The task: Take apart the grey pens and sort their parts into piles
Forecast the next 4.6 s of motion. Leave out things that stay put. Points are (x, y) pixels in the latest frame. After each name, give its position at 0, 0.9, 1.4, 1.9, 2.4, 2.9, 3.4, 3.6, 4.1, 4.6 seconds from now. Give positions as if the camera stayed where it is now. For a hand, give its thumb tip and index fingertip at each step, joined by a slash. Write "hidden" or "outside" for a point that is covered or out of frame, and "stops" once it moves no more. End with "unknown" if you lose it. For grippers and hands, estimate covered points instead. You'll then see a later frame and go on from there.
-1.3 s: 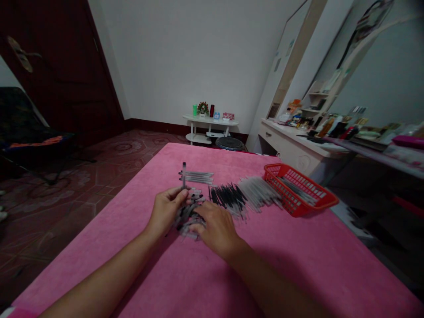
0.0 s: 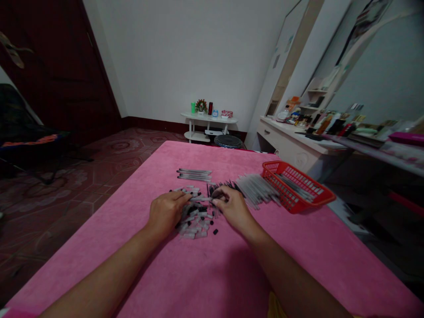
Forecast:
grey pen: (197, 199) (199, 199) (196, 199) (195, 197) (195, 197) (197, 197) (214, 177) (194, 190) (172, 182) (190, 201)
left hand: (186, 202)/(192, 198) (185, 202)/(192, 198) (183, 202)/(190, 197) (183, 200)/(188, 195) (182, 202)/(189, 196) (184, 201)/(189, 195) (185, 187)/(169, 162) (194, 192)/(192, 180) (176, 179)/(177, 183) (198, 198)/(197, 196)
right hand: (213, 200)/(212, 198) (214, 200)/(213, 203) (218, 198)/(216, 198) (212, 211)/(208, 208) (222, 200)/(220, 198) (212, 208)/(207, 199) (221, 188)/(220, 192) (211, 197)/(211, 202) (226, 195)/(225, 199) (201, 212)/(199, 210)

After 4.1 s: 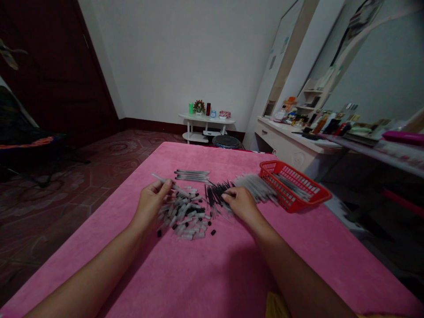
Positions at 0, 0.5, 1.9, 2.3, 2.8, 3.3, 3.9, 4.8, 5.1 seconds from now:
grey pen: (169, 184) (188, 202) hidden hidden hidden hidden hidden hidden hidden
grey pen: hidden hidden (192, 179) (190, 179) (191, 178) (178, 192) (162, 181) (193, 199) (193, 201)
left hand: (172, 180)/(174, 184) (195, 198)/(194, 197) (196, 200)/(198, 200) (196, 200)/(199, 201) (194, 199)/(196, 200) (187, 193)/(189, 190) (174, 183)/(175, 186) (180, 202)/(188, 197) (181, 203)/(189, 198)
right hand: (224, 195)/(223, 199) (199, 213)/(197, 211) (213, 182)/(210, 179) (205, 181)/(204, 178) (207, 179)/(205, 176) (194, 204)/(193, 212) (192, 219)/(192, 219) (206, 198)/(207, 208) (205, 203)/(205, 202)

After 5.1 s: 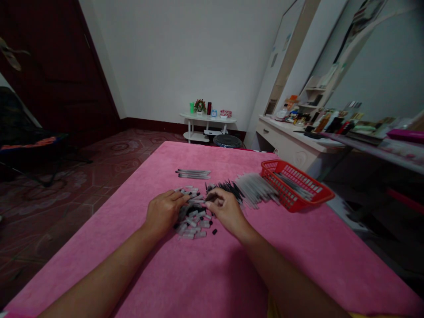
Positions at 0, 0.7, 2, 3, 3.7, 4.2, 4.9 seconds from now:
grey pen: (194, 201) (195, 202) (195, 202) (201, 192) (165, 184) (193, 200) (259, 185)
left hand: (182, 202)/(190, 198) (182, 202)/(190, 197) (184, 203)/(190, 200) (185, 197)/(192, 184) (164, 178)/(167, 182) (194, 194)/(194, 196) (197, 199)/(197, 193)
right hand: (206, 202)/(206, 201) (205, 204)/(206, 205) (208, 202)/(208, 210) (211, 196)/(211, 200) (221, 196)/(221, 199) (208, 200)/(209, 196) (264, 183)/(267, 182)

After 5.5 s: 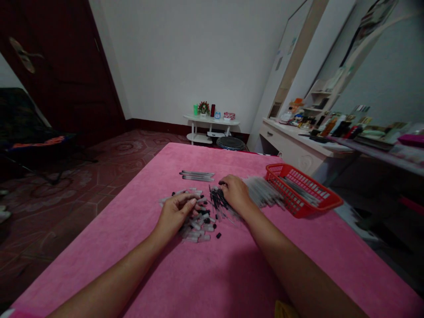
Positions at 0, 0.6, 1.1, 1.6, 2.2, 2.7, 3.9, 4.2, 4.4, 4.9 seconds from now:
grey pen: (199, 180) (192, 181) (203, 191) (185, 194) (187, 196) (187, 196) (188, 198) (188, 197) (188, 198) (182, 195)
left hand: (198, 200)/(199, 198) (193, 198)/(198, 194) (195, 200)/(199, 198) (194, 195)/(193, 195) (193, 196)/(190, 198) (193, 196)/(189, 198) (194, 197)/(188, 198) (194, 197)/(189, 198) (193, 197)/(188, 198) (189, 193)/(183, 194)
right hand: (223, 186)/(220, 183) (206, 181)/(203, 179) (212, 189)/(212, 176) (205, 197)/(200, 213) (204, 204)/(204, 212) (205, 202)/(203, 210) (205, 210)/(204, 212) (204, 202)/(201, 214) (203, 208)/(205, 213) (197, 218)/(203, 208)

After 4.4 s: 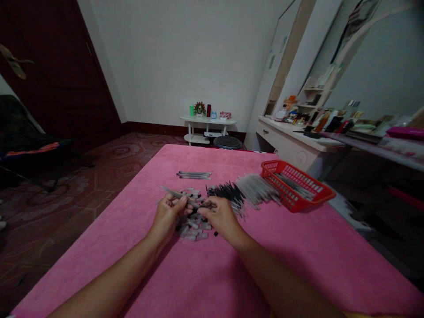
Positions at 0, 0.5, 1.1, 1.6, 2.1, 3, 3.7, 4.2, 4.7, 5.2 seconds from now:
grey pen: (183, 197) (178, 195) (170, 188) (202, 179) hidden hidden hidden hidden hidden hidden
grey pen: hidden hidden hidden hidden hidden (194, 177) (187, 176) (187, 179) (184, 176) (181, 169)
left hand: (190, 197)/(185, 198) (185, 193)/(180, 194) (178, 187)/(176, 190) (214, 186)/(212, 188) (170, 176)/(170, 175) (174, 184)/(175, 185) (188, 176)/(192, 173) (193, 183)/(192, 182) (190, 181)/(188, 175) (186, 177)/(184, 175)
right hand: (200, 207)/(202, 212) (195, 217)/(200, 207) (225, 199)/(229, 198) (214, 192)/(211, 189) (269, 181)/(272, 180) (209, 179)/(206, 177) (195, 191)/(198, 190) (196, 196)/(193, 194) (190, 192)/(195, 201) (185, 215)/(189, 210)

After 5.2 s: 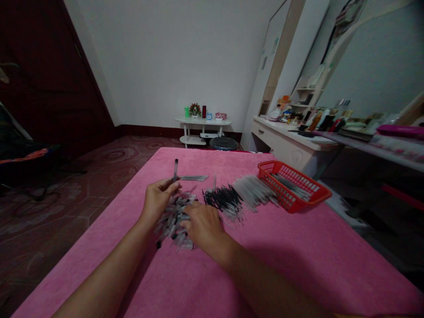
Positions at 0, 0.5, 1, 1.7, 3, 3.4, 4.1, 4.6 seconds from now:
grey pen: (176, 174) (194, 191) (193, 194) (193, 194) (193, 192) (189, 187) (190, 186) (162, 179)
left hand: (181, 182)/(179, 179) (183, 196)/(189, 190) (181, 196)/(189, 191) (181, 195)/(188, 192) (178, 196)/(184, 191) (177, 193)/(185, 185) (186, 182)/(185, 171) (158, 172)/(160, 178)
right hand: (181, 222)/(185, 216) (207, 186)/(207, 198) (204, 192)/(205, 201) (204, 195)/(203, 199) (206, 194)/(204, 196) (195, 204)/(198, 198) (201, 190)/(203, 198) (235, 187)/(235, 188)

